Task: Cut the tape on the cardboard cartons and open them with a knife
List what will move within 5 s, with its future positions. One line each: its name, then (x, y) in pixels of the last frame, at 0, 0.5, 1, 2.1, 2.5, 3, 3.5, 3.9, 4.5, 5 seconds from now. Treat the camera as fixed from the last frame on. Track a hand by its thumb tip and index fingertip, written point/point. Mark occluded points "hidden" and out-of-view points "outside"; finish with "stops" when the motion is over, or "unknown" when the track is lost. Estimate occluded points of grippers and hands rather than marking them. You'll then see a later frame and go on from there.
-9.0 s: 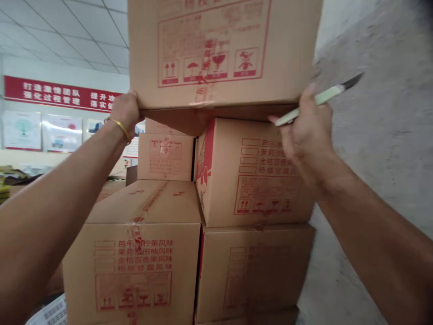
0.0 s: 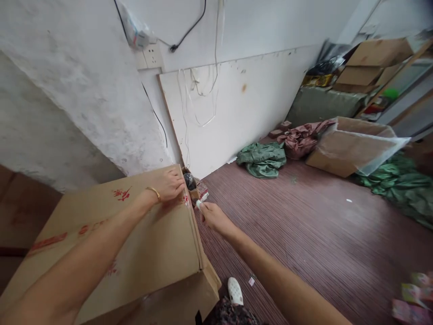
cardboard carton with red print: (115, 244) (123, 240) (125, 239) (115, 256) (133, 254) (152, 248) (160, 311) (159, 286) (153, 290) (134, 283)
knife with pale green handle: (199, 205) (192, 197) hidden (187, 196) (171, 170) (175, 174) (199, 207) (133, 188) (116, 208) (86, 232)
left hand: (185, 185)/(181, 189) (190, 180)/(183, 187) (190, 180)/(183, 186) (99, 276)/(95, 259) (93, 284)/(91, 268) (90, 315)/(84, 312) outside outside outside (74, 274)/(72, 276)
right hand: (200, 204)/(196, 212) (193, 194)/(192, 206) unknown

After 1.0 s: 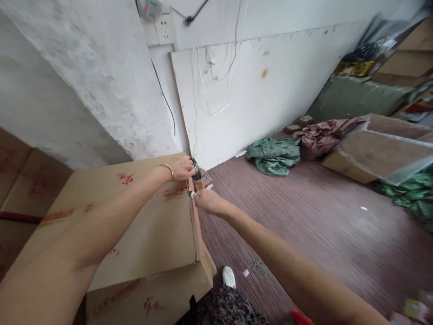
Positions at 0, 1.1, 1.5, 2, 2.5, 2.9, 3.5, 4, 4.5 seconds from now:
cardboard carton with red print: (125, 221) (114, 236) (133, 235) (151, 232) (155, 288) (154, 269) (148, 271) (131, 262) hidden
knife with pale green handle: hidden (188, 185) (175, 157) (179, 161) (200, 198) (136, 172) (119, 190) (91, 209) (86, 214)
left hand: (194, 169)/(186, 175) (100, 252)/(97, 236) (94, 258)/(94, 243) (90, 285)/(86, 281) outside outside outside (78, 246)/(77, 247) unknown

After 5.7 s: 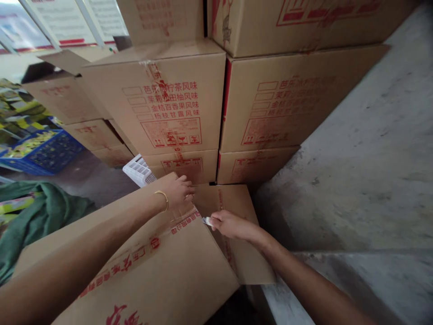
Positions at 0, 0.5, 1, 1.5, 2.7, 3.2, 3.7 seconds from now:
cardboard carton with red print: (135, 266) (135, 263) (136, 258) (130, 268) hidden (126, 291) (121, 302)
knife with pale green handle: (208, 221) (217, 221) (226, 228) (226, 236) hidden (217, 220) hidden
left hand: (193, 196)/(188, 199) (196, 208)/(191, 209) (192, 224)/(194, 230) (190, 230)/(204, 223) unknown
right hand: (210, 221)/(214, 232) (216, 214)/(217, 230) (221, 215)/(218, 228) (226, 221)/(221, 234) unknown

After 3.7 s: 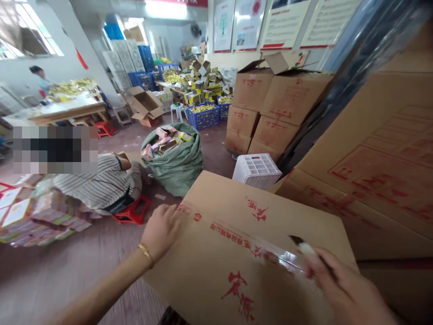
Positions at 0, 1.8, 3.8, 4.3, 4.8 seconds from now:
cardboard carton with red print: (247, 253) (236, 249) hidden hidden (242, 260)
knife with pale green handle: hidden (205, 216) (335, 273) (386, 298) (355, 283)
left hand: (182, 222)/(183, 211) (169, 219)/(177, 218) unknown

